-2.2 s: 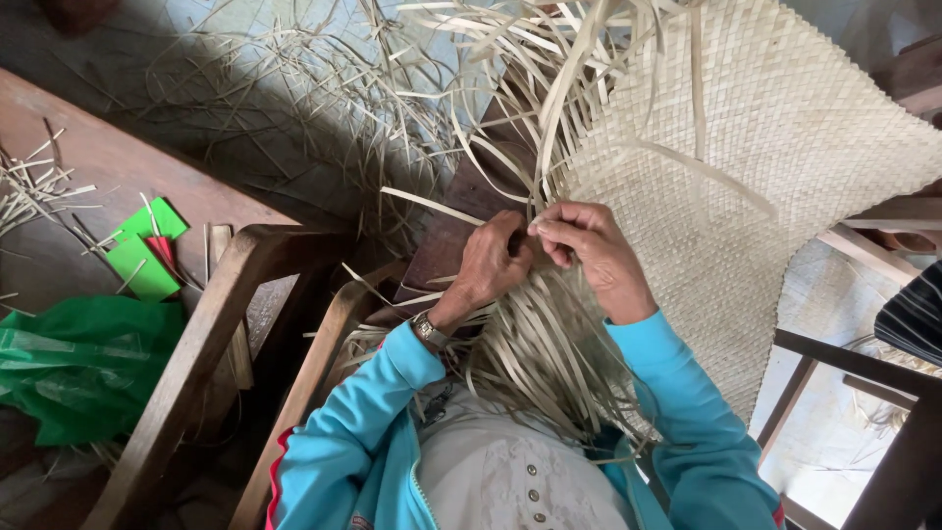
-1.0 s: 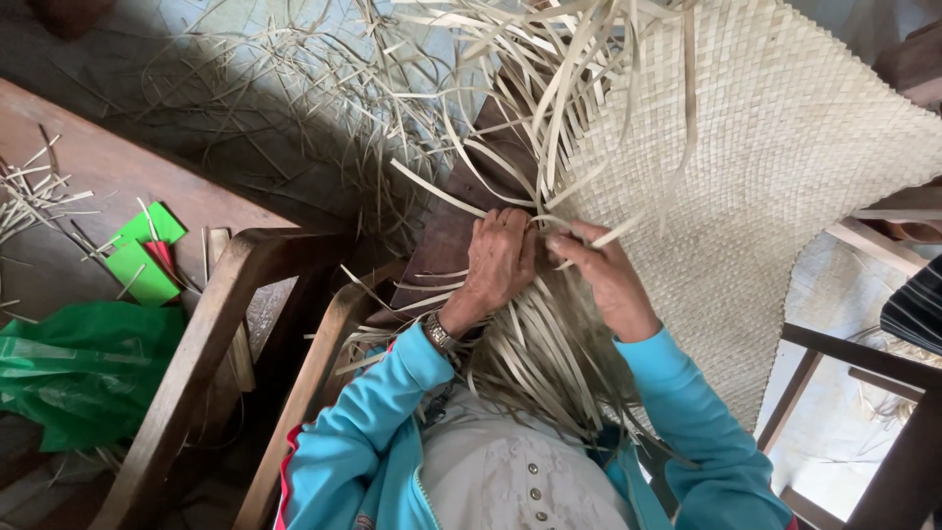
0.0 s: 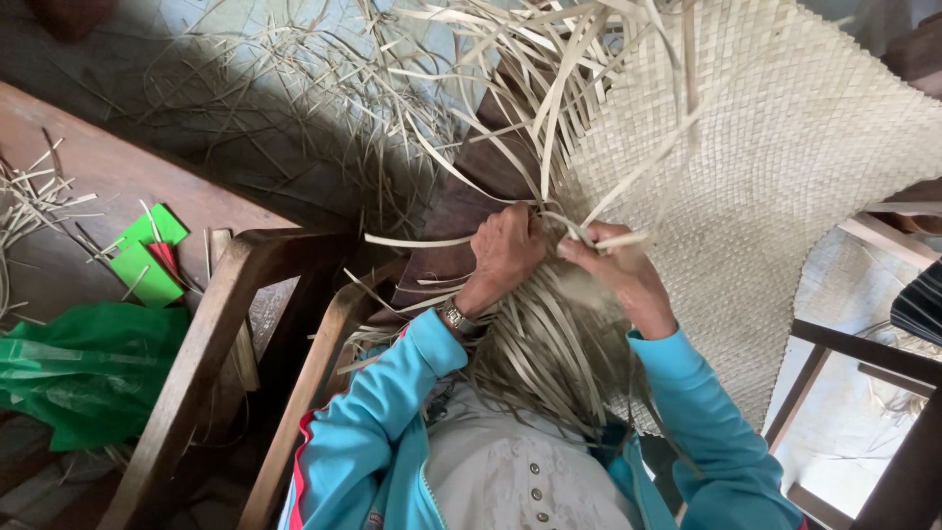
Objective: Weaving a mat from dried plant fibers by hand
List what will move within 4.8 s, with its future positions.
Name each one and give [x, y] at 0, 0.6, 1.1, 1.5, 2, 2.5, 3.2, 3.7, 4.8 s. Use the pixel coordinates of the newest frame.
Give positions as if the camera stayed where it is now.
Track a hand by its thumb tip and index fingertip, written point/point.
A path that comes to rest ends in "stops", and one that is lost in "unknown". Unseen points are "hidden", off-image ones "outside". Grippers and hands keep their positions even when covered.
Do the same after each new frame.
partly woven straw mat with loose fiber strips: [695, 199] [690, 196] [670, 182] [664, 176] [685, 191] [695, 204] [685, 203] [689, 202] [685, 196]
left hand: [539, 225]/[526, 231] [542, 231]/[532, 232] [542, 241]/[534, 232] [538, 231]/[530, 230] [540, 221]/[538, 231] [539, 237]/[535, 257] [564, 223]/[550, 211] [549, 219]/[541, 227] [515, 234]/[518, 231]
right hand: [560, 243]/[564, 254] [544, 223]/[548, 233] [543, 205]/[568, 202] [752, 178]/[654, 200] [559, 224]/[559, 223] [620, 264]/[581, 298] [561, 227]/[553, 209] [555, 256]/[559, 240] [528, 226]/[521, 217]

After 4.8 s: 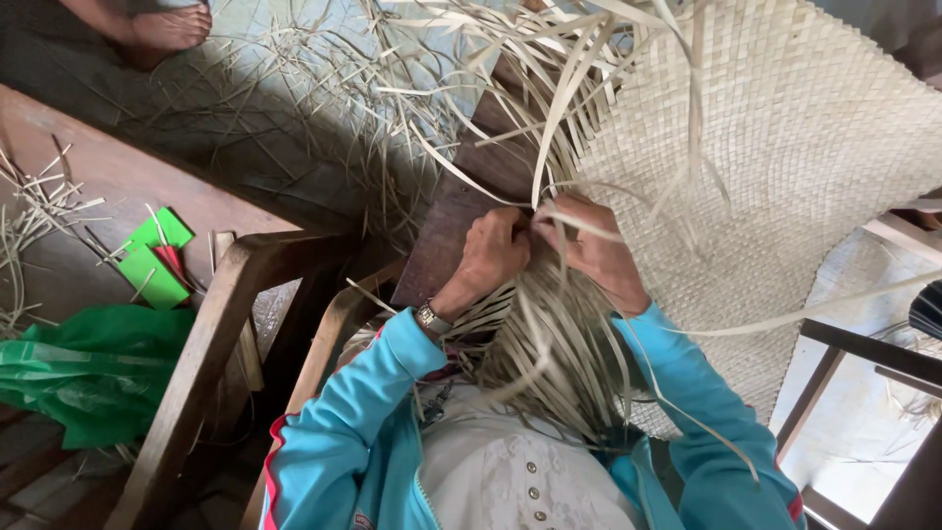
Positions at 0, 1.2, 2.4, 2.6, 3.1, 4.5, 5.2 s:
left hand: [525, 237]/[528, 234] [545, 239]/[537, 235] [548, 236]/[546, 224] [548, 232]/[547, 229] [557, 225]/[549, 228] [563, 232]/[552, 244] [557, 230]/[553, 213]
right hand: [539, 229]/[532, 220] [571, 200]/[562, 225] [578, 208]/[568, 209] [549, 227]/[553, 219] [548, 244]/[566, 255] [645, 297]/[622, 310] [555, 254]/[568, 236]

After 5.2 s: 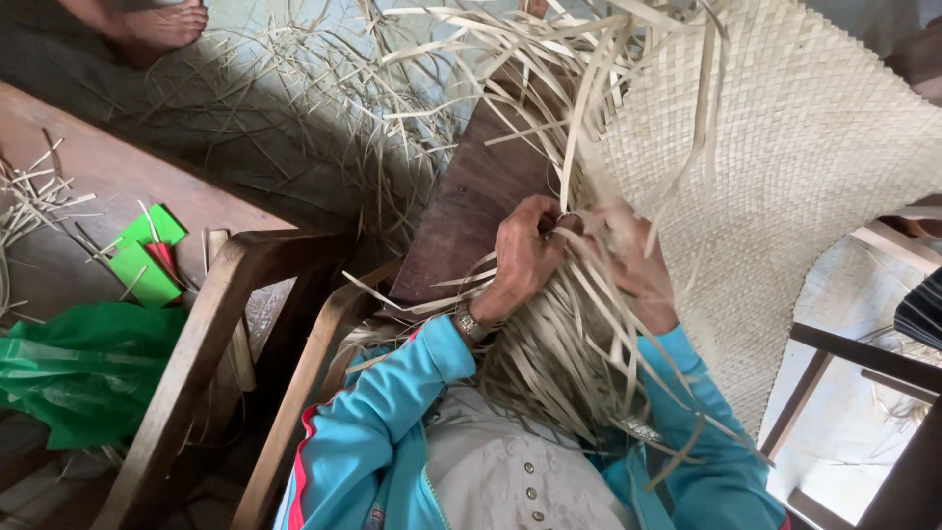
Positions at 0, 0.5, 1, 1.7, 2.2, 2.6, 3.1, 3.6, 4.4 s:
left hand: [562, 231]/[558, 215] [565, 233]/[536, 236] [531, 230]/[533, 219] [535, 233]/[538, 232] [541, 232]/[542, 228] [550, 241]/[541, 238] [541, 232]/[543, 224] [550, 225]/[544, 232] [551, 227]/[553, 223]
right hand: [561, 255]/[574, 237] [644, 408]/[576, 328] [561, 235]/[559, 230] [551, 254]/[545, 251] [554, 252]/[549, 260] [566, 208]/[556, 223] [554, 232]/[557, 214] [565, 256]/[569, 246] [550, 222]/[556, 214]

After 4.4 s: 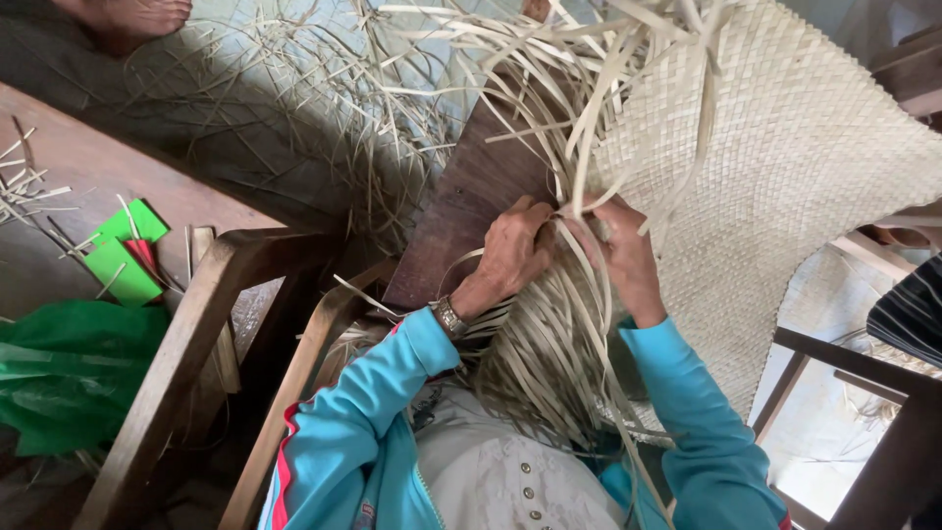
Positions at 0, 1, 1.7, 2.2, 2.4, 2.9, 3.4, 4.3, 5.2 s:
left hand: [549, 230]/[550, 226] [561, 232]/[553, 225] [559, 226]/[556, 224] [566, 221]/[560, 222] [567, 220]/[561, 206] [566, 210]/[562, 213] [537, 211]/[523, 227] [540, 218]/[539, 218] [547, 230]/[547, 226]
right hand: [551, 225]/[557, 217] [617, 186]/[592, 191] [570, 237]/[574, 238] [609, 249]/[607, 258] [568, 221]/[572, 203] [594, 327]/[589, 318] [568, 321]/[552, 290] [562, 255]/[553, 252] [553, 186]/[558, 192]

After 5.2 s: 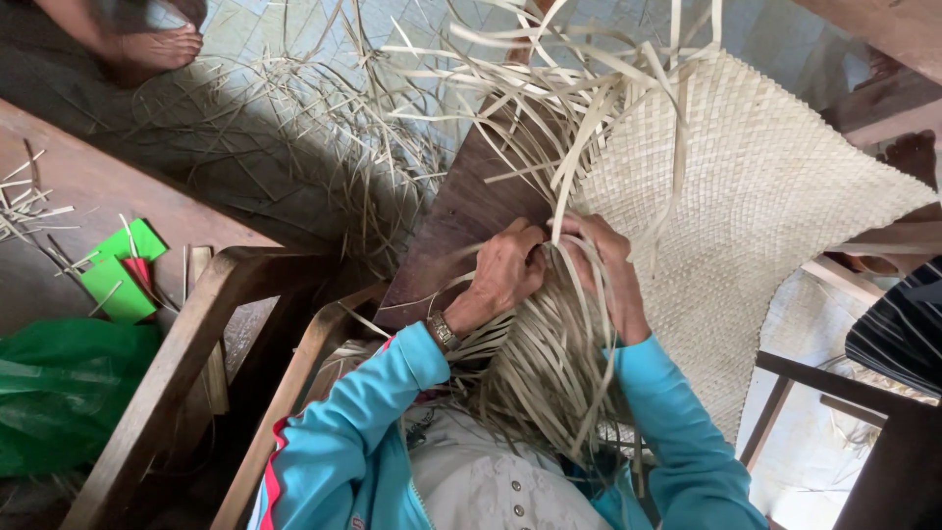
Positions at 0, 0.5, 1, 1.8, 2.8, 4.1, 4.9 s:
partly woven straw mat with loose fiber strips: [681, 231] [683, 230] [683, 230] [682, 229] [685, 228] [692, 242] [690, 248]
left hand: [542, 253]/[541, 250] [550, 247]/[543, 248] [555, 255]/[551, 254] [545, 240]/[542, 240] [548, 260]/[548, 238] [562, 239]/[567, 233] [587, 146]/[596, 145]
right hand: [548, 211]/[552, 218] [571, 279]/[562, 272] [561, 244]/[557, 253] [562, 257]/[559, 251] [578, 215]/[565, 209] [589, 271]/[592, 258] [581, 290]/[580, 279]

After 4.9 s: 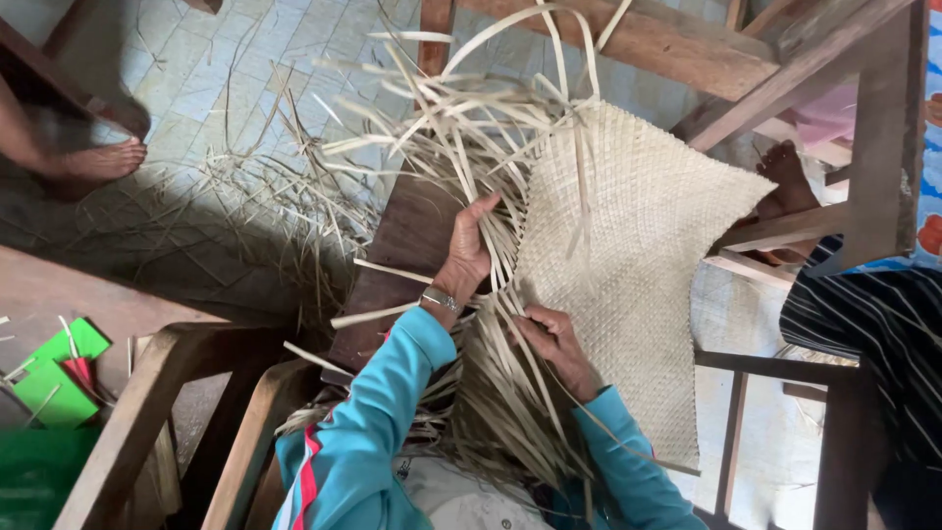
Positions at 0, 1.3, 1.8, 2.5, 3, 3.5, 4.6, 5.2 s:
partly woven straw mat with loose fiber strips: [603, 268] [598, 280] [592, 272] [594, 356] [587, 368] [598, 359] [598, 368] [597, 367]
left hand: [499, 196]/[509, 196] [501, 274]/[483, 293] [509, 271]/[489, 288] [501, 351]/[486, 361] [504, 351]/[487, 355] [505, 354]/[495, 350] [489, 350]/[475, 359] [470, 359]/[470, 351]
right hand: [520, 322]/[518, 312] [549, 374]/[554, 336] [550, 463]/[544, 424] [678, 484]/[635, 469] [620, 253]/[622, 269] [510, 347]/[506, 332] [482, 427]/[472, 405] [490, 345]/[486, 334]

